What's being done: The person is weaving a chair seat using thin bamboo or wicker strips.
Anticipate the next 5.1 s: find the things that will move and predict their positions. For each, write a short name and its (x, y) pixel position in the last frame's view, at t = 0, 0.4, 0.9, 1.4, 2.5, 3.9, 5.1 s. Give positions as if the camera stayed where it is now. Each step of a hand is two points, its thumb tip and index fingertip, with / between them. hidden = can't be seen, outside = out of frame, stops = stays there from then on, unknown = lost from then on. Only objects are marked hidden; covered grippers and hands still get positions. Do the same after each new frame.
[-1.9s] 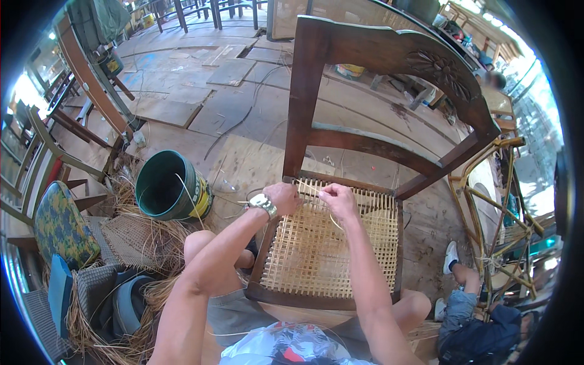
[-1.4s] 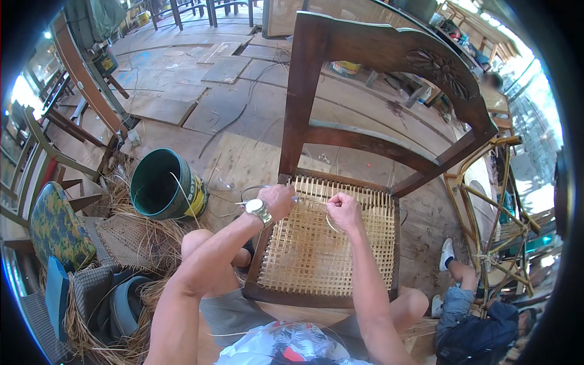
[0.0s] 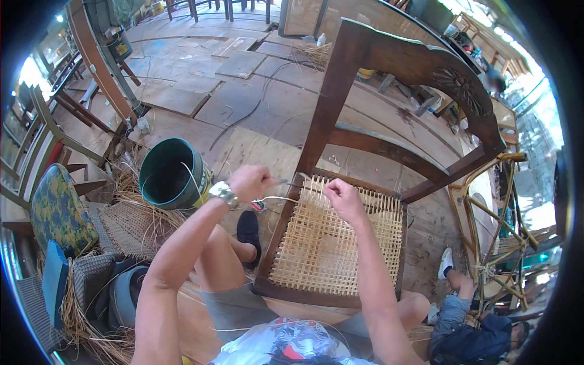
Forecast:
small metal knife blade: (276, 182) (296, 188) (297, 198) hidden hidden (295, 195) (220, 160)
thin cane strip: (308, 189) (300, 182) (296, 183) (296, 182) (311, 184) (320, 200) (286, 191)
left hand: (271, 182)/(264, 181) (287, 190)/(283, 190) (290, 198)/(284, 199) (292, 202)/(293, 198) (300, 193)/(296, 190) (295, 198)/(286, 194) (221, 170)/(202, 173)
right hand: (324, 190)/(325, 190) (310, 188)/(316, 189) (304, 188)/(312, 190) (303, 187)/(311, 190) (310, 187)/(319, 190) (332, 201)/(333, 203) (379, 238)/(372, 237)

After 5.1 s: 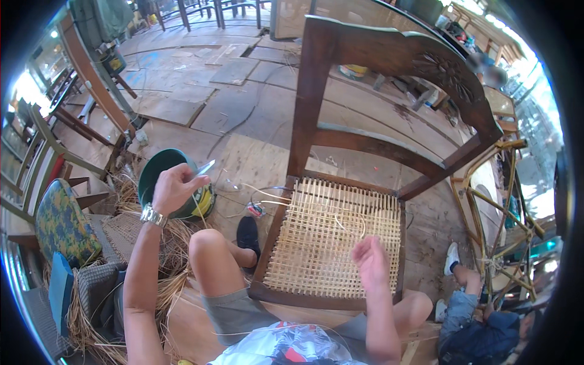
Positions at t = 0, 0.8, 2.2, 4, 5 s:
small metal knife blade: (204, 170) (281, 187) (288, 197) (267, 186) (264, 182)
thin cane strip: (272, 195) (365, 204) (347, 212) (281, 204) (279, 204)
thin cane strip: (274, 203) (364, 211) (348, 214) (281, 208) (277, 208)
left hand: (206, 179)/(189, 184) (280, 201)/(269, 199) (284, 204)/(271, 200) (274, 203)/(257, 204) (271, 199)/(257, 201)
right hand: (371, 237)/(365, 236) (387, 198)/(381, 205) (343, 214)/(344, 211) (311, 209)/(309, 211) (316, 211)/(314, 201)

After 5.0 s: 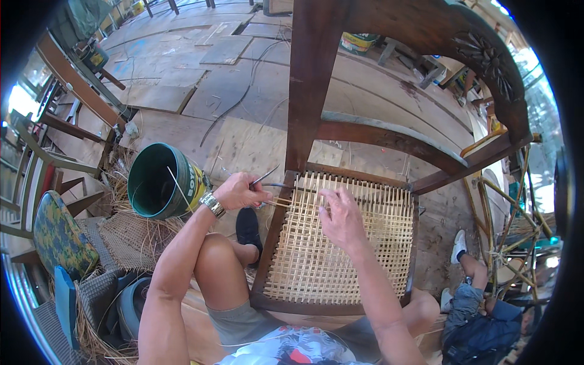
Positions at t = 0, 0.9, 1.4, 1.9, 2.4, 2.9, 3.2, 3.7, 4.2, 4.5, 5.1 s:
small metal knife blade: (263, 177) (261, 179) (257, 176) (257, 178) (244, 189) (245, 189) (238, 185) (255, 191) (254, 190) (266, 183) (269, 187)
left hand: (271, 197)/(255, 199) (267, 200)/(250, 199) (264, 198)/(249, 196) (263, 199)/(249, 199) (263, 200)/(249, 199) (261, 199)/(248, 199) (252, 200)/(240, 198) (261, 192)/(255, 192) (263, 202)/(259, 200) (271, 192)/(262, 190) (274, 201)/(268, 203)
right hand: (323, 210)/(321, 198) (311, 253)/(322, 229) (337, 218)/(344, 204) (338, 221)/(343, 209) (332, 209)/(336, 204) (331, 208)/(331, 206) (327, 247)/(332, 230) (345, 224)/(348, 209) (337, 208)/(338, 210) (348, 214)/(344, 212) (338, 206)/(335, 210)

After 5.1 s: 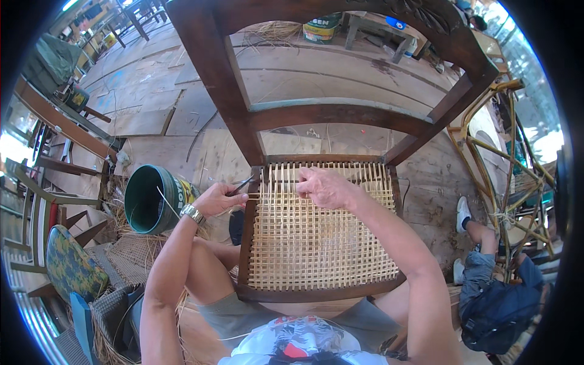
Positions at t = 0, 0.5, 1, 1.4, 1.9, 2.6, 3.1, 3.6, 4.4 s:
small metal knife blade: (242, 185) (237, 184) (238, 187) (236, 184) (232, 188) (232, 186) (219, 188) (221, 188) (226, 178)
thin cane strip: (255, 198) (254, 198) (254, 199) (250, 198) (247, 199) (248, 196) (247, 198) (249, 198) (275, 196)
left hand: (247, 198)/(244, 201) (247, 198)/(237, 198) (247, 200)/(237, 199) (243, 196)/(231, 196) (233, 198)/(220, 197) (234, 197)/(233, 198) (238, 197)/(230, 198) (240, 196)/(232, 198) (232, 190)/(223, 185)
right hand: (310, 192)/(308, 196) (320, 203)/(309, 201) (317, 201)/(308, 201) (316, 241)/(311, 224) (376, 195)/(375, 185) (330, 206)/(335, 193) (330, 204)/(338, 196) (320, 202)/(328, 195) (319, 205)/(325, 195)

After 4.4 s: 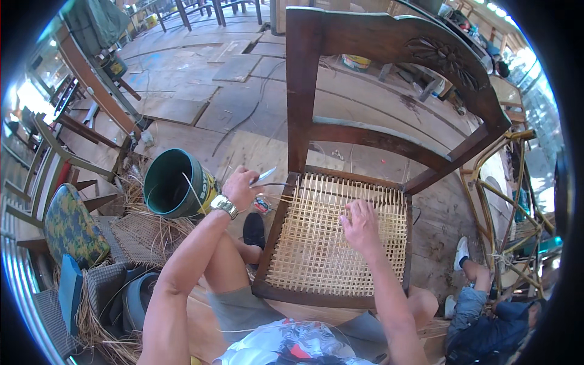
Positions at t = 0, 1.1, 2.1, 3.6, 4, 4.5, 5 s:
small metal knife blade: (265, 176) (327, 256) stops
thin cane strip: (278, 195) (276, 191) (249, 176) (305, 191) (304, 189) (298, 196) (292, 195)
left hand: (263, 190)/(255, 184) (250, 193)/(255, 190) (239, 179)/(244, 167) (290, 196)/(285, 193) (289, 194)/(285, 190) (290, 196)/(289, 189) (291, 200)/(294, 187)
right hand: (341, 218)/(347, 210) (350, 248)/(363, 232) (253, 185)/(254, 180) (322, 193)/(325, 192) (321, 190)/(324, 188) (311, 193)/(310, 192) (302, 194)/(302, 193)

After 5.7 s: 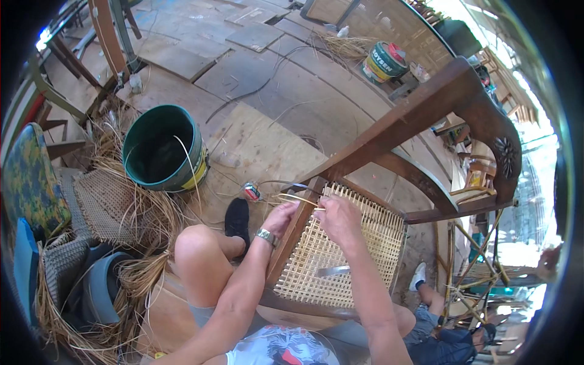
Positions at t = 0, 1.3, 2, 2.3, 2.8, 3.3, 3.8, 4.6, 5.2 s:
thin cane strip: (315, 209) (268, 179) (268, 211) (281, 218) (281, 217) (280, 217) (279, 217) hidden hidden
left hand: (297, 202)/(303, 204) (295, 190)/(299, 194) (244, 214)/(246, 217) (271, 212)/(273, 212) (299, 211)/(303, 206) (298, 205)/(303, 200) (297, 203)/(303, 199) (297, 204)/(299, 202) (302, 199)/(306, 197)
right hand: (316, 213)/(322, 209) (516, 127)/(514, 124) (511, 103)/(502, 98) (516, 111)/(506, 106) (513, 109)/(502, 110) (511, 108)/(500, 107) (513, 107)/(501, 111) stops

